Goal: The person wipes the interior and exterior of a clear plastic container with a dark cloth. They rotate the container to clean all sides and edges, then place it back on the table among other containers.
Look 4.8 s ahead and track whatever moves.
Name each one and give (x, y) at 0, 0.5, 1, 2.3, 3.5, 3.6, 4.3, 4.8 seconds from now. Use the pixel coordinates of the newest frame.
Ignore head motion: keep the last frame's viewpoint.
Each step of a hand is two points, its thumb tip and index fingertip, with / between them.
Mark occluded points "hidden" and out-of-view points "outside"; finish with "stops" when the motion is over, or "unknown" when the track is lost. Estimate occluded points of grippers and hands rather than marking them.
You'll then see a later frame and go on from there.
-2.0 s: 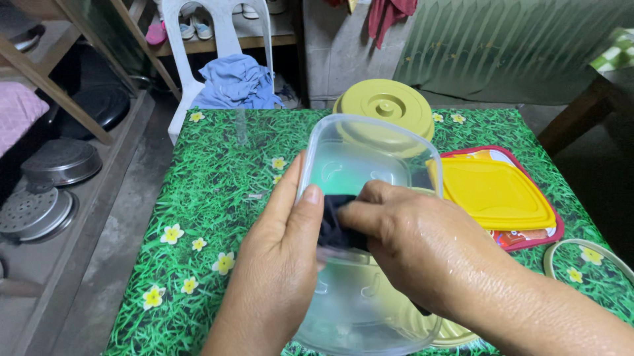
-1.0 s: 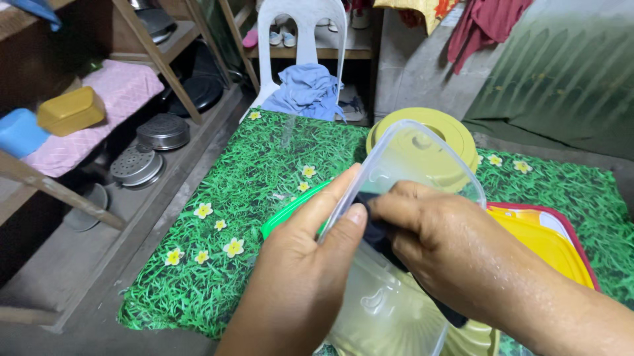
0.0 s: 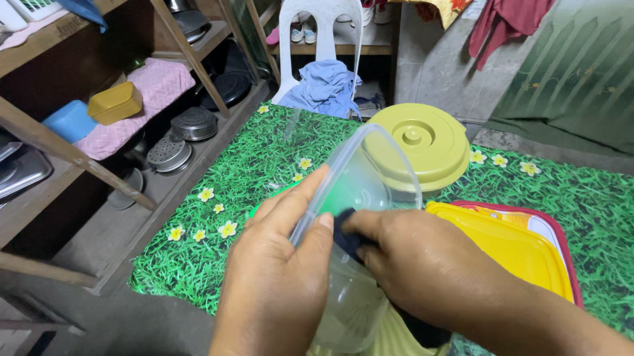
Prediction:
clear divided plastic container: (357, 237) (343, 209) (354, 221) (367, 244) (352, 189) (358, 190) (393, 191) (389, 189)
dark cloth: (351, 237) (333, 205) (345, 204) (367, 212) (364, 190) (359, 207) (377, 237) (371, 232)
left hand: (323, 222)/(320, 174) (303, 188)/(313, 151) (321, 193)/(334, 154) (333, 225)/(339, 186) (308, 191)/(302, 177) (311, 193)/(312, 182) (345, 196)/(351, 172) (339, 189)/(348, 164)
right hand: (364, 252)/(350, 238) (354, 233)/(341, 210) (356, 225)/(345, 205) (375, 229)/(366, 201) (387, 221)/(362, 193) (367, 254)/(346, 229) (374, 262)/(353, 241) (381, 267)/(360, 243)

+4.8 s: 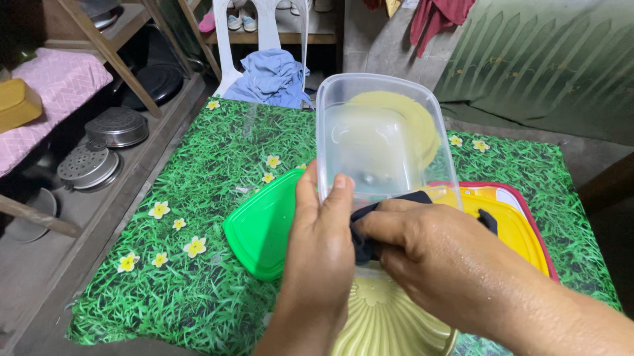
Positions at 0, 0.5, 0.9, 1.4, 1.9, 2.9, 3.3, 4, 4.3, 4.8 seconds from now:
clear divided plastic container: (384, 176) (363, 172) (357, 176) (359, 255) (336, 221) (348, 208) (313, 200) (312, 190) (290, 183) (315, 204)
dark cloth: (369, 222) (349, 230) (334, 236) (388, 231) (422, 146) (383, 152) (346, 163) (370, 155) (348, 161) (373, 165)
left hand: (335, 181)/(335, 153) (318, 181)/(318, 152) (306, 179)/(312, 151) (301, 182)/(316, 180) (286, 165)/(305, 201) (289, 156)/(313, 201) (238, 189)/(275, 189) (206, 190)/(259, 170) (189, 182)/(217, 205) (257, 229)/(284, 212)
right hand: (385, 257)/(358, 236) (376, 253)/(353, 239) (351, 267)/(332, 250) (394, 257)/(361, 224) (415, 127)/(410, 105) (381, 154)/(369, 133) (354, 219)/(349, 181) (381, 190)/(379, 159) (363, 234)/(359, 200) (372, 239)/(363, 203)

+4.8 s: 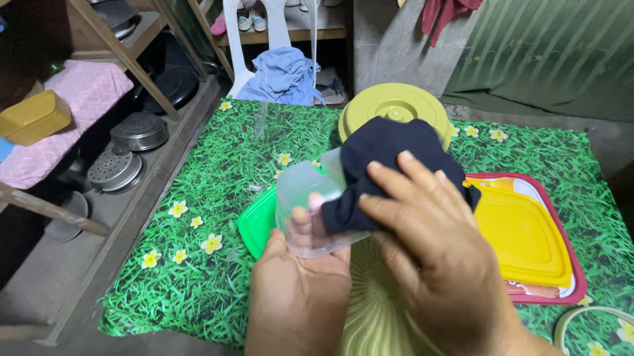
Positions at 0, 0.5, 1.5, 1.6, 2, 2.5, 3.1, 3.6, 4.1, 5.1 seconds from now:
clear divided plastic container: (327, 203) (344, 220) (386, 233) (390, 239) (390, 228) (416, 198) (384, 210) (362, 212) (335, 225) (319, 246)
dark cloth: (381, 163) (419, 168) (508, 209) (511, 206) (480, 152) (501, 130) (444, 135) (439, 154) (388, 147) (308, 157)
left hand: (272, 228)/(298, 212) (267, 249)/(278, 240) (270, 194)/(314, 198) (271, 190)/(312, 202) (304, 191)/(300, 229) (348, 166)/(349, 208) (321, 170)/(342, 220) (288, 194)/(294, 238) (268, 215)/(301, 213) (254, 148)/(304, 198)
right hand: (382, 236)/(373, 201) (426, 198)/(424, 166) (522, 181)/(490, 167) (522, 171)/(489, 160) (482, 163)/(471, 150) (491, 149)/(496, 130) (439, 160)/(452, 144) (441, 136)/(426, 116) (375, 120)/(350, 120) (324, 194)/(323, 160)

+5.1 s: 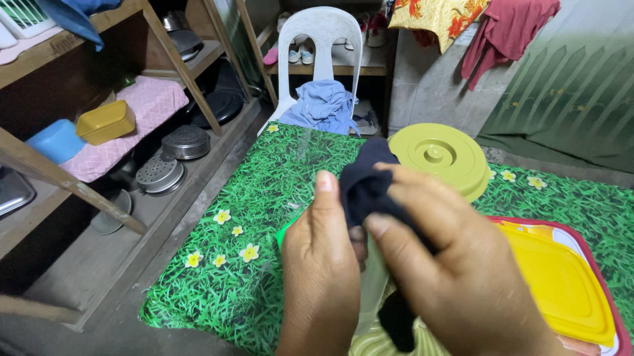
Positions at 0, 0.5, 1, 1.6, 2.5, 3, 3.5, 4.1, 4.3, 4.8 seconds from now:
clear divided plastic container: (371, 277) (372, 270) (394, 240) (379, 233) (401, 209) (382, 202) (386, 181) (392, 178) (431, 195) (395, 208)
dark cloth: (369, 193) (375, 187) (469, 208) (466, 190) (504, 173) (511, 168) (523, 154) (556, 161) (600, 187) (608, 197)
left hand: (318, 179)/(357, 230) (310, 182)/(353, 240) (307, 203)/(329, 247) (283, 192)/(306, 235) (314, 194)/(369, 189) (299, 177)/(351, 178) (336, 157)/(398, 172) (357, 161)/(412, 192) (340, 160)/(391, 195) (244, 122)/(288, 162)
right hand: (381, 229)/(381, 197) (382, 214)/(383, 186) (454, 166)/(426, 159) (469, 173)/(454, 155) (487, 222)/(484, 185) (496, 221)/(504, 191) (503, 225)/(512, 161) (542, 214)/(557, 146) (612, 179)/(580, 155) (618, 183)/(556, 151)

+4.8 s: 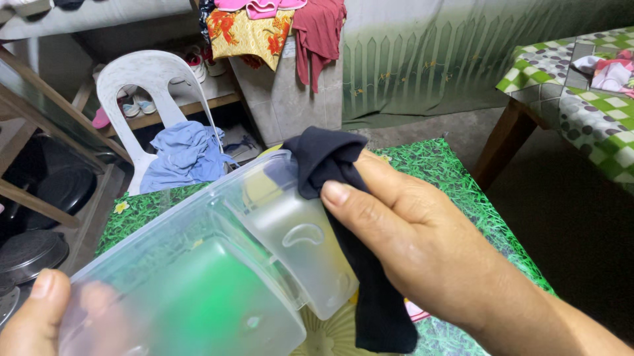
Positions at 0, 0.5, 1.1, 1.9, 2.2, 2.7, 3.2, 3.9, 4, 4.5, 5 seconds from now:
clear divided plastic container: (213, 272) (258, 294) (284, 281) (234, 269) (254, 269) (234, 301) (218, 321) (259, 262) (275, 257) (197, 320) (206, 310)
dark cloth: (342, 203) (331, 210) (337, 217) (273, 283) (186, 299) (183, 296) (266, 303) (239, 331) (242, 331) outside outside
left hand: outside/(104, 259) (145, 268)/(218, 264) (186, 293)/(208, 279) (93, 333)/(129, 265) (149, 325)/(157, 277) (162, 343)/(137, 281) (169, 336)/(137, 281) (175, 277)/(170, 230) (191, 270)/(187, 223) (73, 306)/(128, 228) (146, 312)/(166, 239)
right hand: (334, 195)/(301, 174) (357, 216)/(305, 195) (331, 212)/(325, 216) outside/(169, 348) (193, 328)/(173, 301) (211, 318)/(186, 300) (259, 285)/(252, 273) (277, 343)/(254, 330) (259, 337)/(238, 322) (195, 320)/(174, 305) (197, 335)/(168, 312)

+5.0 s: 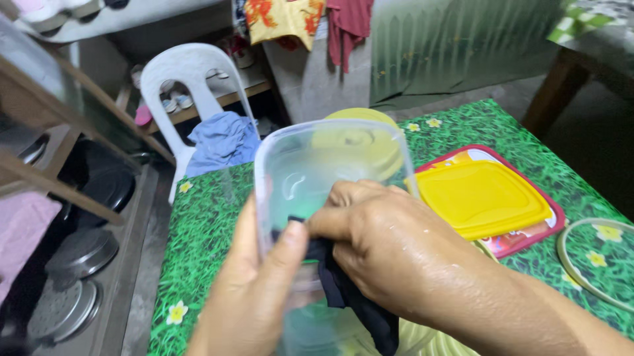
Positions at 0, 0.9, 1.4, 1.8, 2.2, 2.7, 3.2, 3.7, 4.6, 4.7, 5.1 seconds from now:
clear divided plastic container: (332, 232) (334, 236) (324, 245) (295, 204) (316, 203) (324, 203) (327, 197) (325, 195) (321, 195) (335, 203) (327, 240)
dark cloth: (337, 277) (308, 233) (309, 241) (306, 227) (345, 245) (354, 248) (358, 242) (352, 252) (347, 255) (337, 279) (329, 290)
left hand: (296, 227)/(278, 182) (290, 237)/(277, 175) (285, 241)/(273, 184) (250, 221)/(258, 193) (282, 211)/(294, 201) (323, 237)/(296, 207) (324, 235)/(284, 195) (323, 238)/(284, 197) (309, 226)/(279, 193) (303, 223)/(280, 195) (280, 230)/(296, 192)
right hand: (338, 246)/(307, 231) (332, 243)/(309, 231) (336, 247)/(311, 237) (352, 250)/(322, 231) (378, 249)/(355, 236) (374, 256)/(376, 237) (379, 253)/(383, 241) (371, 264)/(373, 253) (352, 268)/(349, 249) (334, 305)/(328, 271) (365, 337)/(339, 298)

